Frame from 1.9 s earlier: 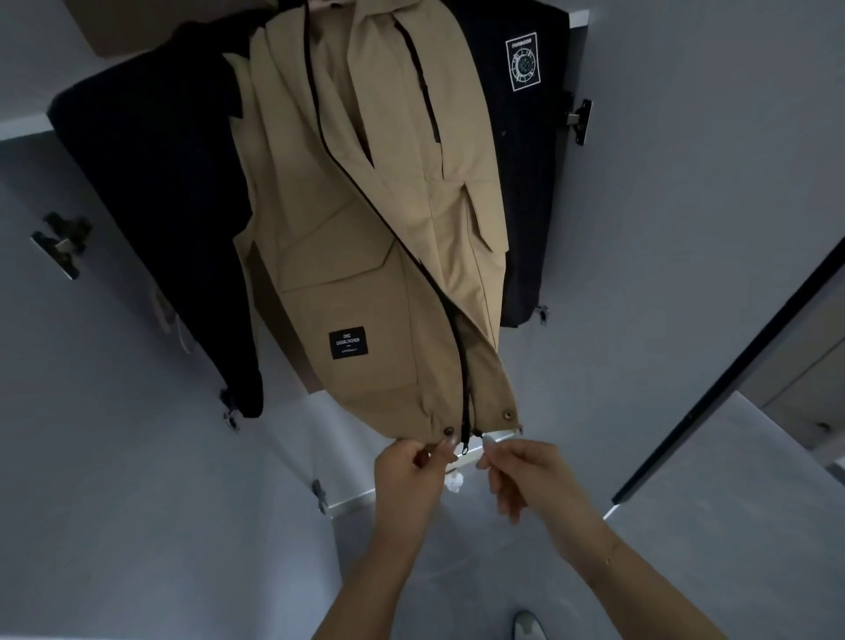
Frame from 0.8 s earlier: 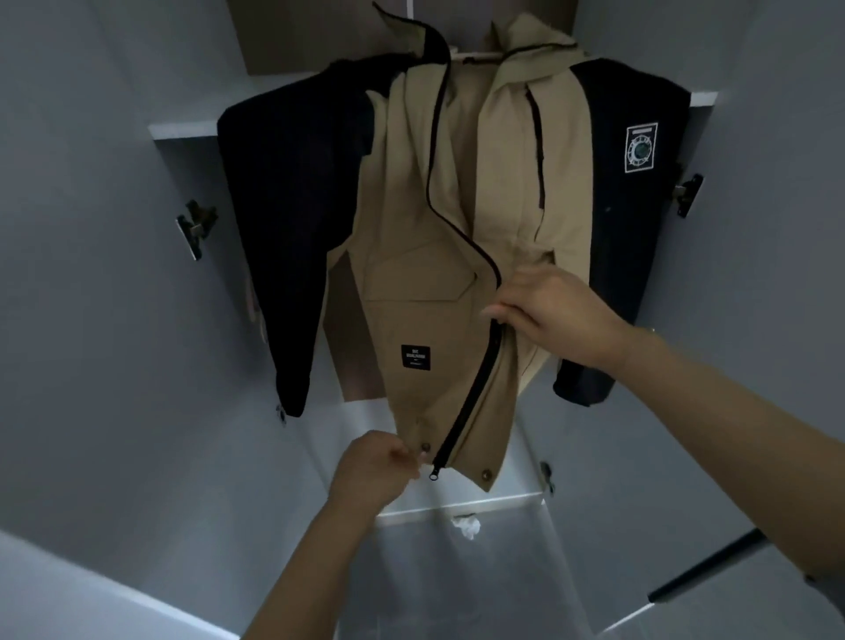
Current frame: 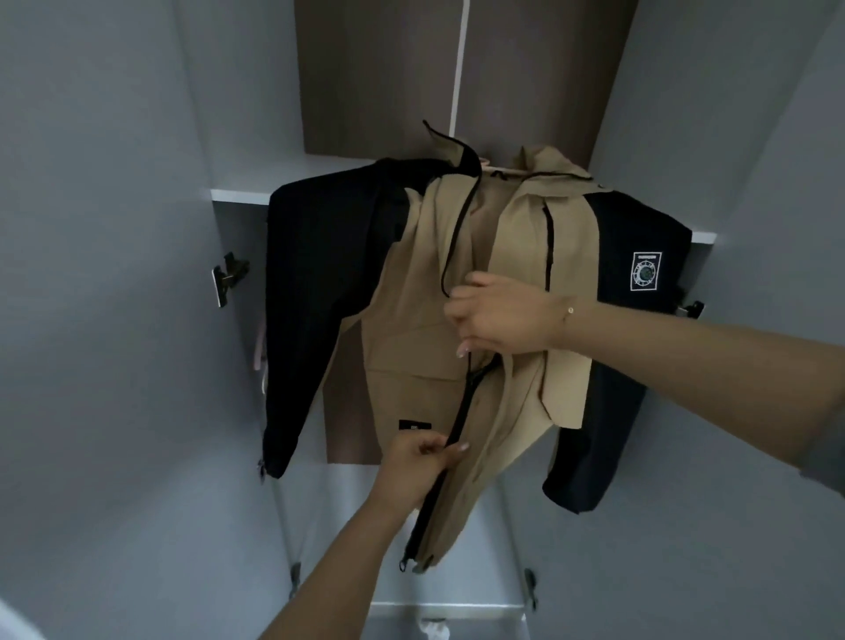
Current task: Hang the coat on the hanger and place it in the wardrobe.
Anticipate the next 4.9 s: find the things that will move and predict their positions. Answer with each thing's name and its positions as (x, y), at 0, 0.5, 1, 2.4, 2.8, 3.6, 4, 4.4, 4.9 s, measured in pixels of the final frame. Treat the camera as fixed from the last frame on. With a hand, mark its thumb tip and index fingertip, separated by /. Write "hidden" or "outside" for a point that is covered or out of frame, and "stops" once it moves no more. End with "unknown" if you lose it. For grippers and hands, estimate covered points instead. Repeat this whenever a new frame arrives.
tan and black coat: (449, 337) (464, 325) (471, 304) (492, 260) (501, 243) (493, 225) (483, 234) (496, 211) (496, 356)
pink plastic hanger: (499, 170) (499, 170) (499, 170) hidden hidden hidden hidden (551, 73) (527, 264)
left hand: (467, 443)/(446, 465) (440, 396)/(454, 415) (498, 320)/(499, 327) (522, 194)/(516, 202) (514, 196)/(509, 207) (486, 131)/(489, 165) (488, 157)/(485, 164) (496, 158)/(474, 114) (468, 268)/(465, 272)
right hand: (453, 348)/(464, 340) (490, 252)/(503, 250) (483, 256)/(490, 252) (527, 123)/(543, 130) (554, 50)/(571, 60) (547, 74)/(534, 109) (523, 158)/(525, 178) (565, 104)/(564, 137) (569, 277)/(559, 283)

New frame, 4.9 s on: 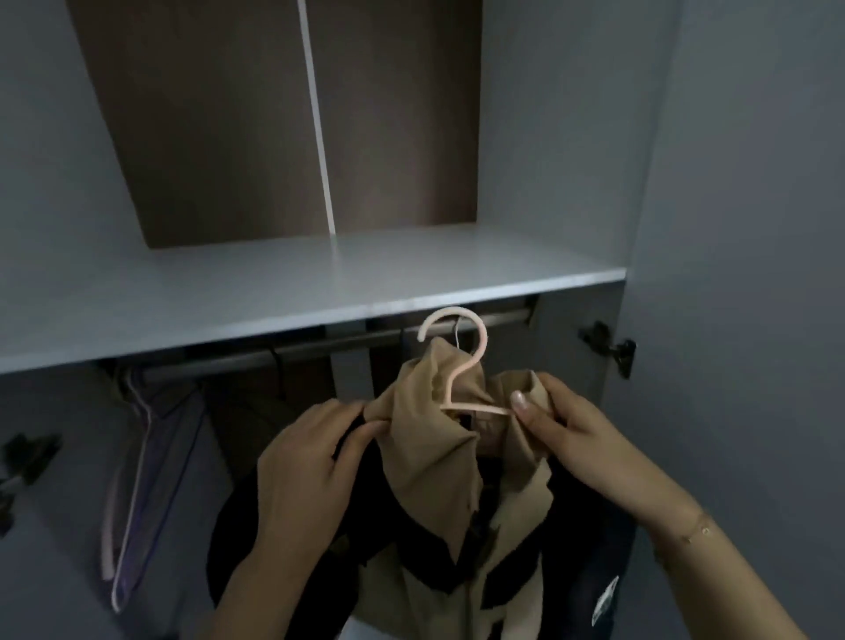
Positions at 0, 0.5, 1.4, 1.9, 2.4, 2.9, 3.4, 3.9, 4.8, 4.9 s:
tan and black coat: (442, 534) outside outside outside outside outside outside (569, 536) (509, 465) (509, 465)
pink plastic hanger: (452, 393) (478, 533) (496, 518) (572, 486) (588, 506) (635, 518) (634, 508) (537, 382) (516, 345) (516, 345)
white wire hanger: (457, 333) (457, 333) (457, 333) (457, 333) (479, 389) (487, 387) (511, 376) (430, 385) (337, 407) (295, 417)
blue hanger: hidden (409, 413) (409, 413) (409, 413) (401, 405) (413, 398) (426, 398) (366, 406) (306, 430) (263, 435)
black hanger: (280, 389) (280, 389) (280, 389) (280, 389) (280, 389) (280, 389) (280, 389) (280, 389) (280, 389) (276, 420)
left hand: (375, 414)/(374, 408) (395, 527)/(405, 551) (465, 526)/(479, 525) (530, 466)/(531, 459) (492, 430)/(451, 439) (504, 396)/(472, 407) (509, 404)/(516, 402) (405, 420)/(412, 428) (293, 481)/(296, 506) (250, 495)/(263, 518)
right hand: (508, 394)/(496, 396) (475, 450)/(483, 495) (480, 442)/(486, 483) (600, 526)/(640, 566) (608, 541)/(634, 575) (651, 562)/(678, 599) (650, 549)/(670, 585) (550, 394)/(563, 416) (390, 449)/(381, 439) (364, 461)/(352, 449)

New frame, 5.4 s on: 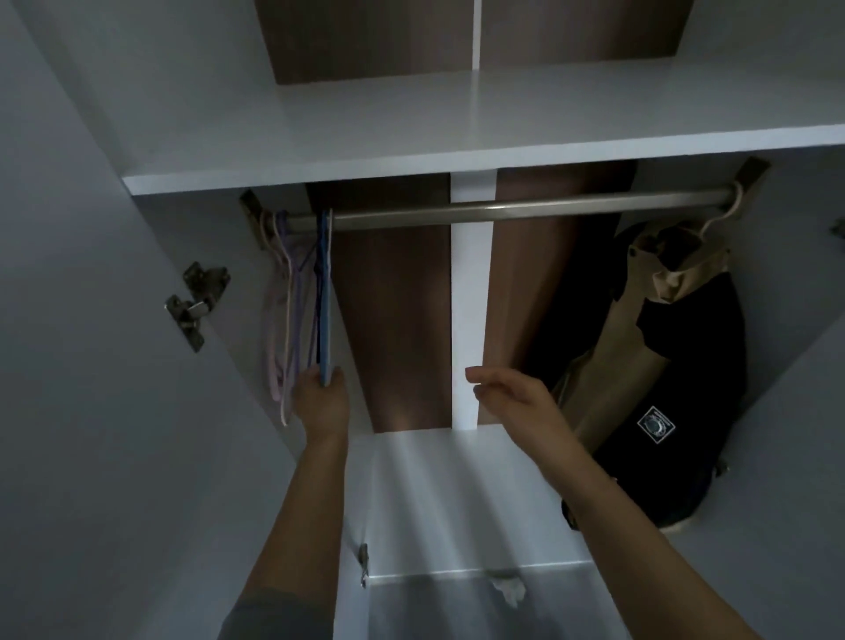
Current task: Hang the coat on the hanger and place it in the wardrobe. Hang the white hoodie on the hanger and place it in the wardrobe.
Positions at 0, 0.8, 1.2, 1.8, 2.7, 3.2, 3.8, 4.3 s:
left hand: (335, 371)/(338, 377) outside unknown
right hand: (480, 382)/(462, 371) outside unknown

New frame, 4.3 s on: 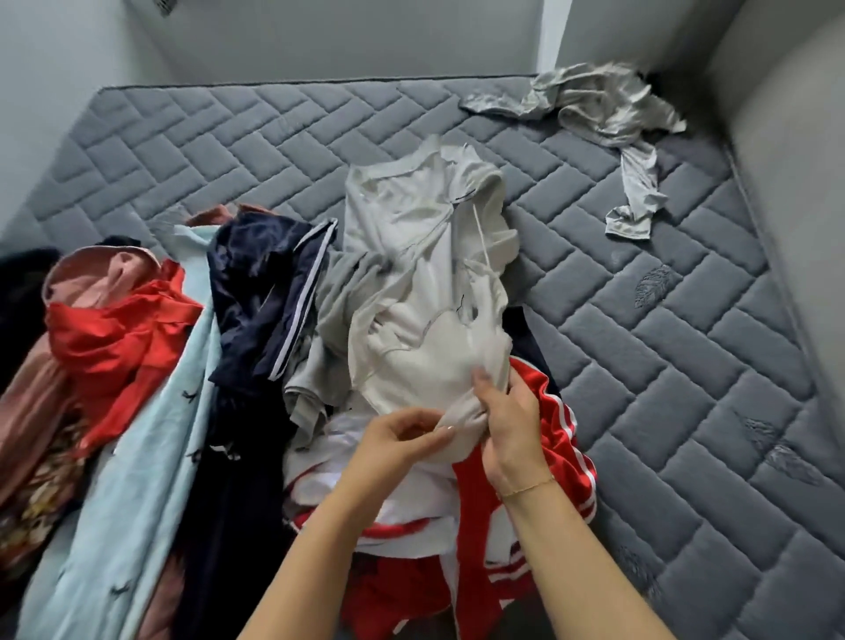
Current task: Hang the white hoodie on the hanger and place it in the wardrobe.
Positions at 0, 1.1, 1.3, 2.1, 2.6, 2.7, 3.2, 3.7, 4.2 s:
white hoodie with red stripes: (429, 310) (565, 618) (491, 538) hidden hidden hidden hidden hidden hidden
left hand: (452, 437)/(459, 429) outside unknown

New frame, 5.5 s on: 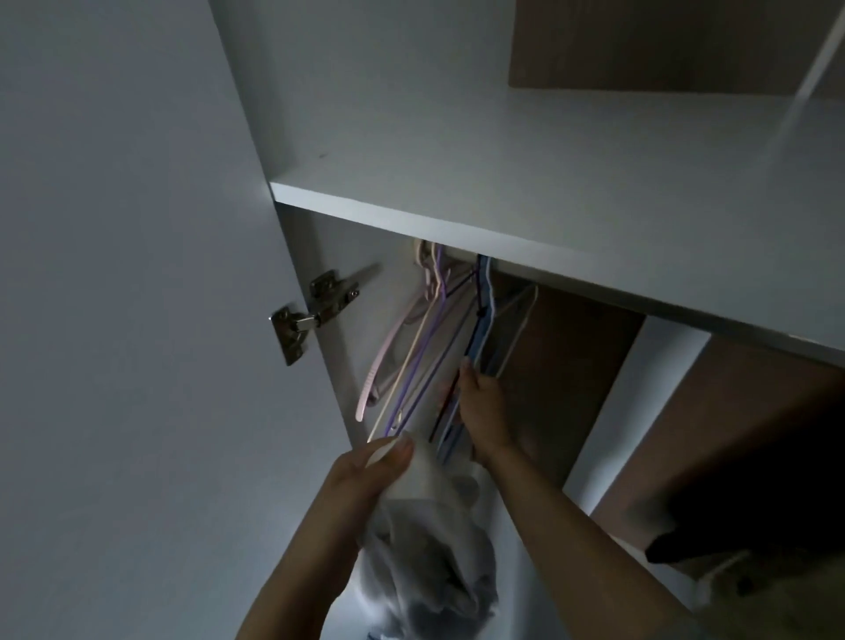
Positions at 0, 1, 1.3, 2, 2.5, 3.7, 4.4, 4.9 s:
white wire hanger: (499, 337) (558, 597) outside hidden hidden hidden hidden hidden
white hoodie with red stripes: (422, 548) outside outside outside outside outside outside outside
left hand: (411, 440)/(431, 449) (465, 511)/(477, 515) (456, 524)/(464, 532) outside outside outside outside outside
right hand: (462, 362)/(449, 395) (593, 569)/(598, 600) outside outside outside outside unknown

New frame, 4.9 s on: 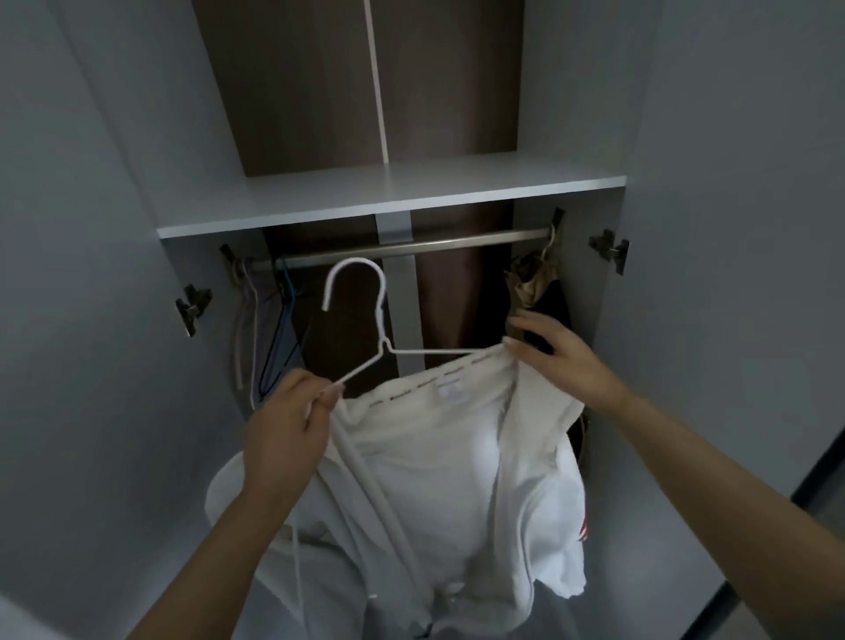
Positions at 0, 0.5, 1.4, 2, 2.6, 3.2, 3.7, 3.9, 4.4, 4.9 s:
white wire hanger: (387, 356) (375, 336) (398, 392) (409, 355) (395, 305) (393, 126) (379, 15) (384, 97) (386, 153) (386, 132)
white hoodie with red stripes: (416, 495) (375, 511) (425, 511) (405, 479) (388, 445) (386, 279) (380, 142) (385, 177) (389, 210) (384, 212)
left hand: (329, 385)/(337, 402) (301, 356)/(315, 372) (355, 420)/(361, 439) (308, 347)/(321, 335) (319, 315)/(312, 299) (320, 141)/(309, 152) (333, 19)/(323, 25) (349, 98)/(338, 109) (354, 148)/(344, 148) (360, 106)/(363, 114)
right hand: (506, 339)/(503, 320) (495, 463)/(482, 474) (449, 394)/(443, 405) (457, 368)/(482, 393) (452, 325)/(450, 332) (430, 145)/(441, 142) (406, 24)/(416, 21) (406, 101)/(411, 99) (414, 146)/(415, 145) (405, 119)/(395, 120)

